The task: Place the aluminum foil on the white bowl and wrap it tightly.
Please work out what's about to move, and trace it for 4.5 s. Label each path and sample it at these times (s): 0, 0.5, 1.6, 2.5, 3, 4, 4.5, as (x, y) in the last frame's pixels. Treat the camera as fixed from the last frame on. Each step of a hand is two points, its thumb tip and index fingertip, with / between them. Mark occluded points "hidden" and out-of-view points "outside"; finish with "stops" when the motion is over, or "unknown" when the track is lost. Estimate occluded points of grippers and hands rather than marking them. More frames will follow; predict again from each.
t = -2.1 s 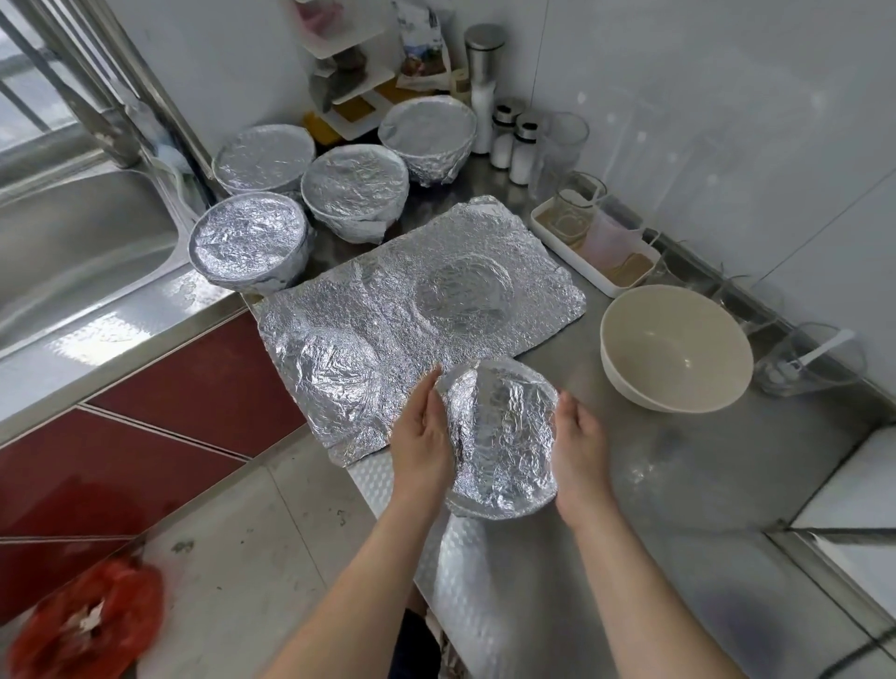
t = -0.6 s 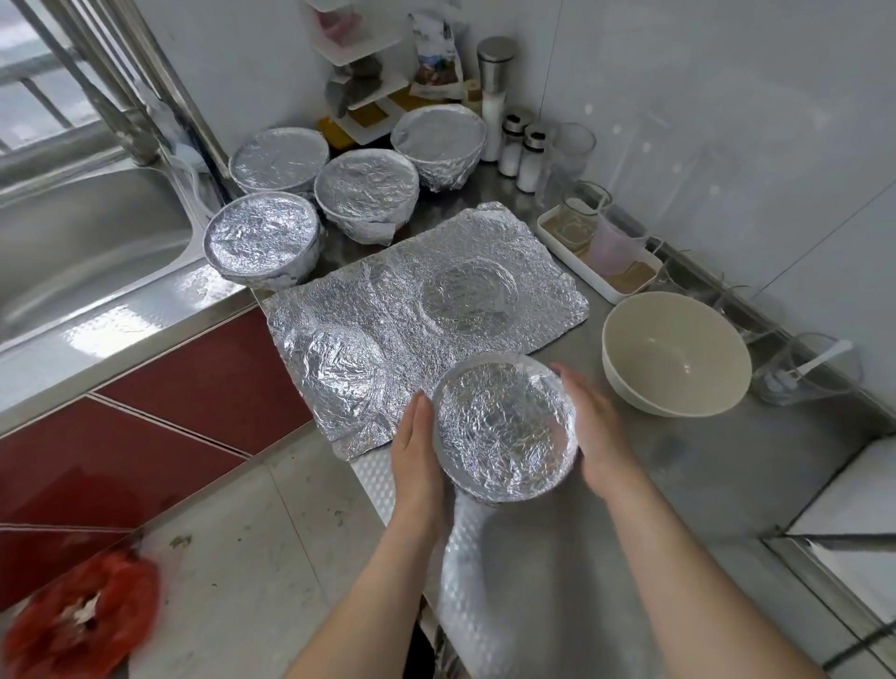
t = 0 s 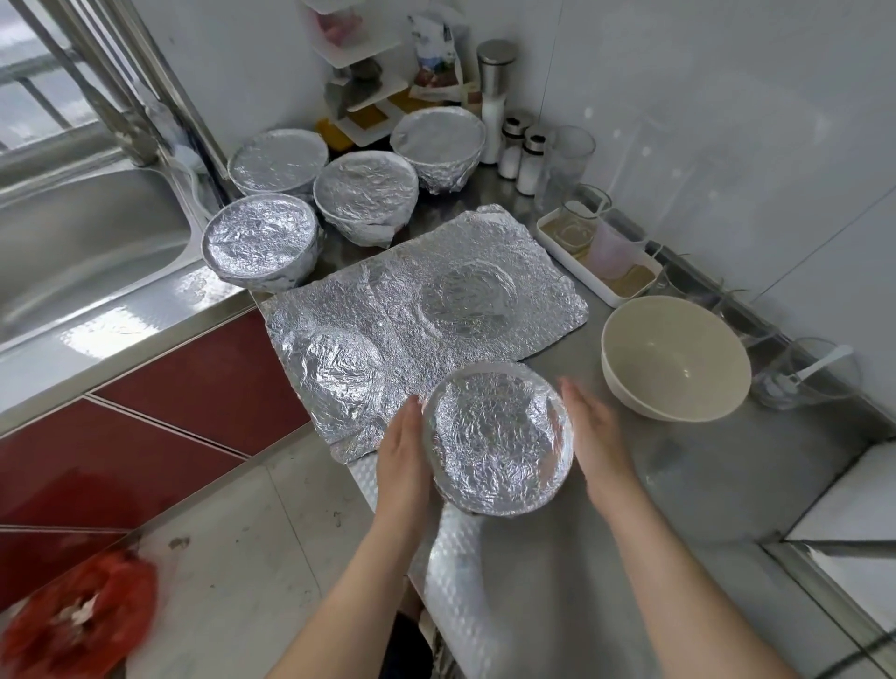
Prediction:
foil-covered bowl: (497, 440) (500, 444) (536, 421) (465, 348) (420, 267) (461, 212) (465, 197)
aluminum foil sheet: (417, 323) (417, 323) (421, 335) (528, 461) stops
left hand: (414, 397)/(416, 389) (437, 394)/(433, 382) (439, 436)/(444, 419) (363, 327)/(359, 306) (373, 289)/(390, 285) (421, 222)/(431, 222) (354, 217)/(369, 236)
right hand: (561, 382)/(548, 375) (554, 391)/(544, 377) (603, 401)/(594, 430) (547, 358)/(538, 383) (493, 255)/(483, 265) (513, 216)/(503, 222) (513, 211)/(502, 213)

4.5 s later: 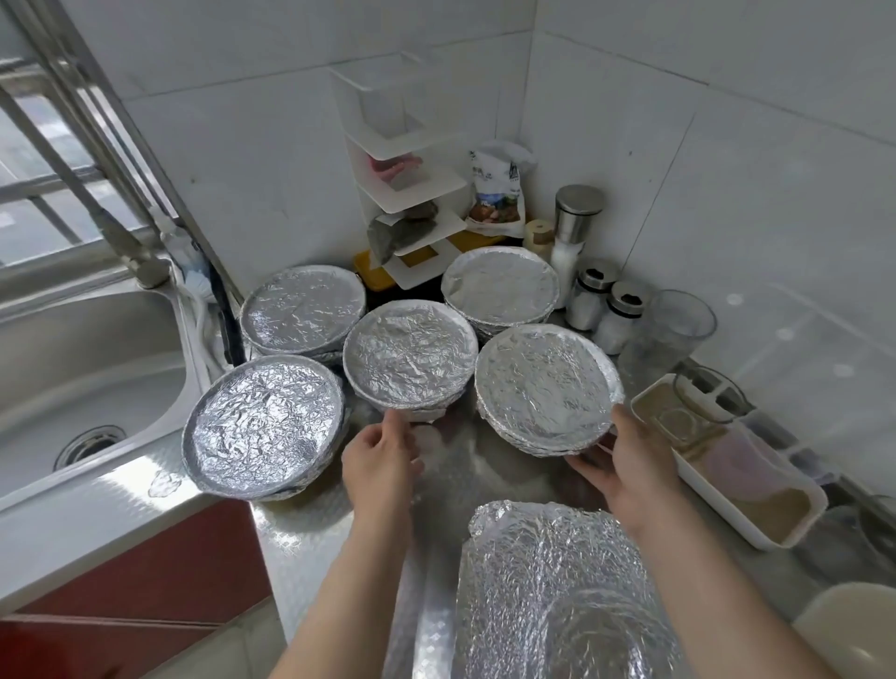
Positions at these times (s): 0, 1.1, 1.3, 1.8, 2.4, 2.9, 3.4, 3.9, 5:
aluminum foil sheet: (563, 602) outside outside outside outside outside outside (500, 637) (515, 665)
left hand: (393, 404)/(411, 432) (435, 585)/(428, 603) (348, 636)/(331, 636) (297, 617)/(282, 619) outside outside outside outside outside
right hand: (608, 403)/(591, 403) (605, 564)/(636, 461) (607, 562)/(646, 471) (671, 591)/(680, 598) (635, 482)/(645, 477) outside outside outside outside

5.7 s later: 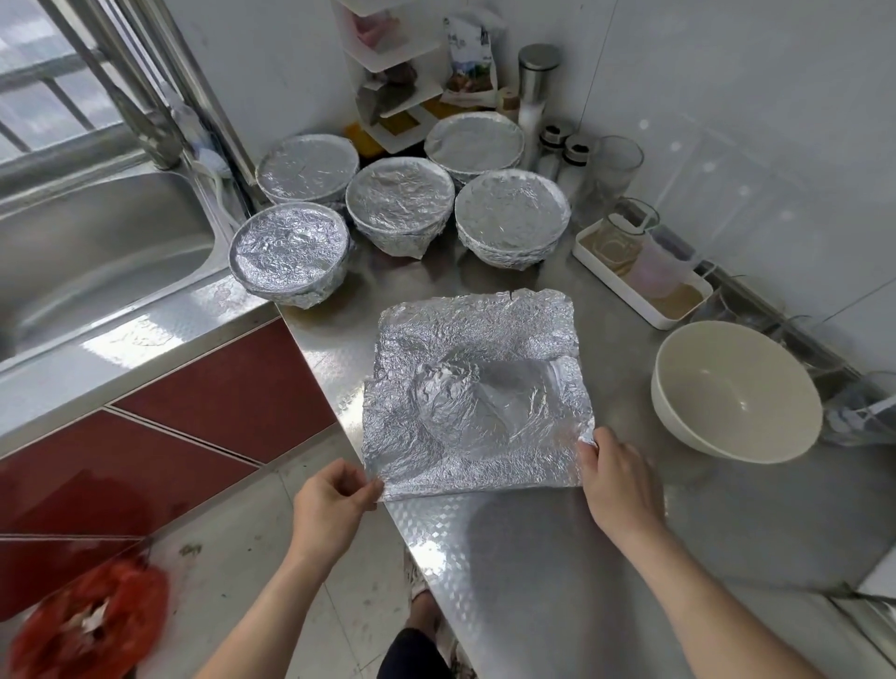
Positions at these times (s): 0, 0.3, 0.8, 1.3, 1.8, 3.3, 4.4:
aluminum foil sheet: (479, 396) (482, 391) (482, 391) (478, 390) (478, 393) (470, 403) (463, 382)
left hand: (380, 488)/(361, 497) (380, 470)/(363, 475) (404, 455)/(404, 438) (483, 462)/(453, 408) (477, 466)/(451, 408) (403, 565)/(420, 499) (354, 445)/(375, 379)
right hand: (586, 449)/(600, 457) (590, 441)/(601, 451) (582, 458)/(595, 460) (508, 468)/(520, 426) (527, 522)/(546, 465) (525, 516)/(540, 442) (577, 402)/(561, 402)

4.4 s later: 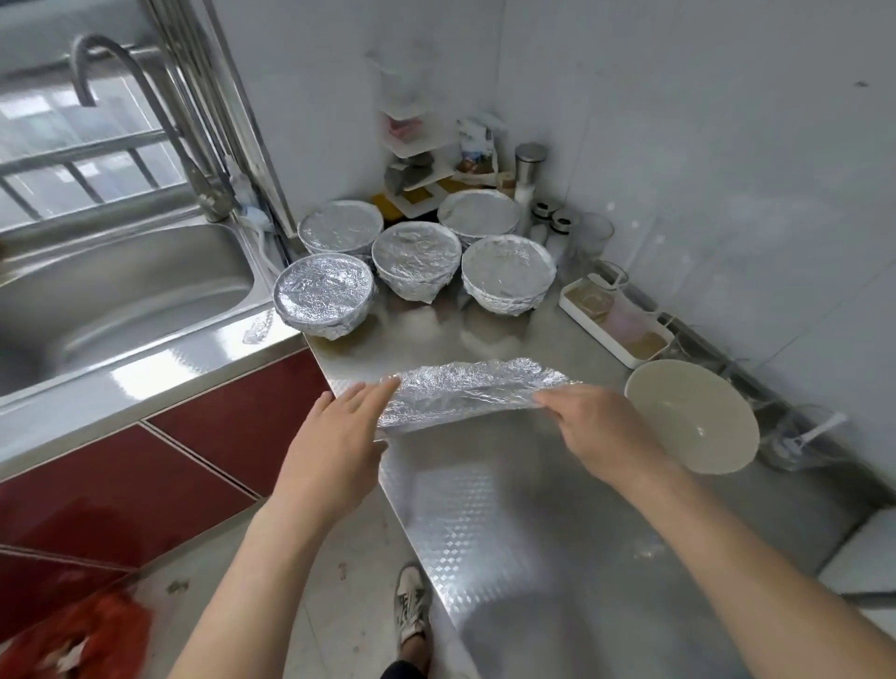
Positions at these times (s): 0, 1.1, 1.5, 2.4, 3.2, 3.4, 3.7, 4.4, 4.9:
aluminum foil sheet: (469, 392) (441, 338) (464, 246) (501, 413) (494, 420) stops
white bowl: (694, 416) (583, 397) (502, 411) hidden hidden hidden hidden hidden hidden
left hand: (380, 438)/(400, 385) (394, 335)/(389, 331) (380, 250)/(381, 280) (447, 435)/(409, 393) (418, 471)/(421, 445) (419, 466)/(421, 441) (418, 467)/(416, 436) (450, 432)/(439, 388) (530, 465)/(526, 417)
right hand: (560, 412)/(547, 413) (595, 455)/(575, 452) (525, 461)/(514, 461) (583, 451)/(592, 451) (589, 464)/(590, 458) (593, 465)/(600, 465) (598, 457)/(612, 467) (602, 490)/(610, 485) (604, 497)/(609, 487)

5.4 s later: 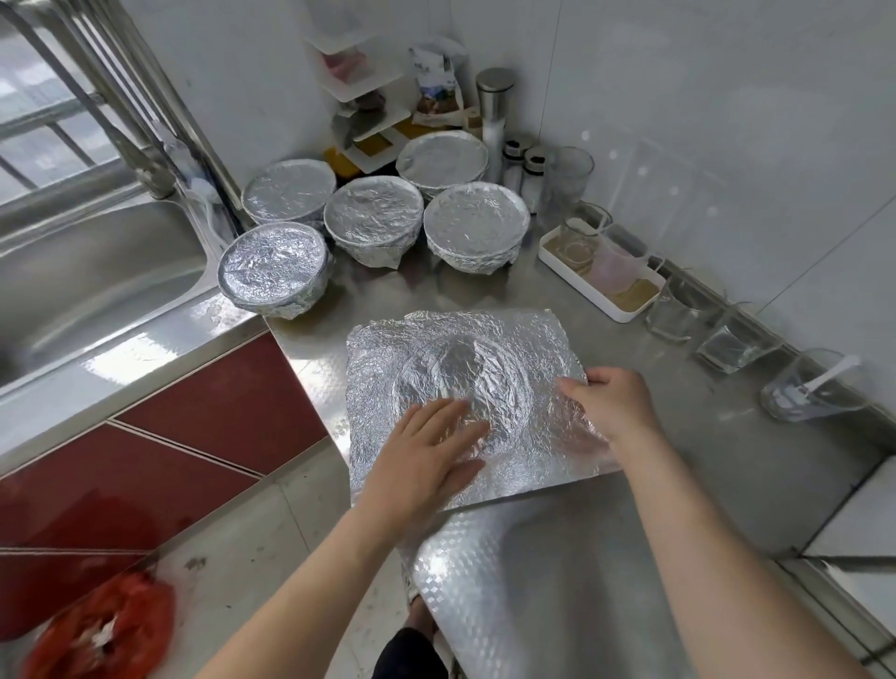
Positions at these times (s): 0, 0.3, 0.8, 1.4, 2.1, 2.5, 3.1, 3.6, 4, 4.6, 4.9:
aluminum foil sheet: (469, 399) (466, 399) (463, 390) (461, 383) (473, 397) (461, 403) (459, 399) stops
white bowl: hidden hidden (459, 386) (461, 390) (475, 401) (466, 402) (466, 399) (458, 398) (457, 398) (462, 402) (471, 401)
left hand: (485, 456)/(492, 418) (463, 456)/(468, 439) (458, 451)/(457, 435) (468, 449)/(462, 453) (479, 457)/(474, 455) (465, 463)/(461, 456) (475, 471)/(480, 451) (492, 462)/(485, 465) (482, 459)/(475, 459) (498, 473)/(491, 483) (512, 459)/(509, 462)
right hand: (552, 376)/(564, 385) (554, 388)/(563, 390) (482, 442)/(484, 435) (510, 436)/(507, 451) (525, 442)/(513, 446) (538, 426)/(518, 422) (508, 451)/(500, 447) (521, 435)/(511, 443) (505, 456)/(497, 441) (528, 445)/(523, 452) (541, 450)/(517, 444)

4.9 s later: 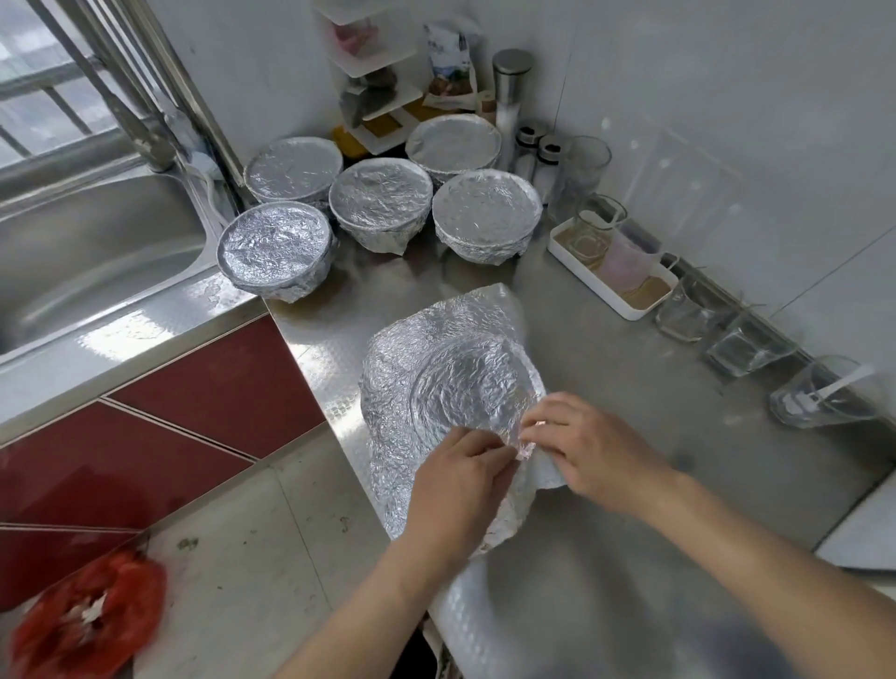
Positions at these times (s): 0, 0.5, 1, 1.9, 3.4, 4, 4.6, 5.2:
aluminum foil sheet: (458, 392) (458, 392) (457, 391) (455, 392) (454, 403) (449, 407) stops
left hand: (517, 456)/(513, 458) (523, 464)/(513, 472) (514, 459)/(502, 475) (496, 473)/(488, 479) (504, 481)/(494, 478) (515, 455)/(508, 458) (496, 479)/(480, 490) (499, 475)/(485, 482)
right hand: (546, 447)/(522, 440) (527, 456)/(522, 455) (544, 442)/(534, 455) (526, 450)/(523, 464) (501, 487)/(500, 476) (527, 458)/(514, 444) (519, 466)/(506, 471) (509, 474)/(505, 469)

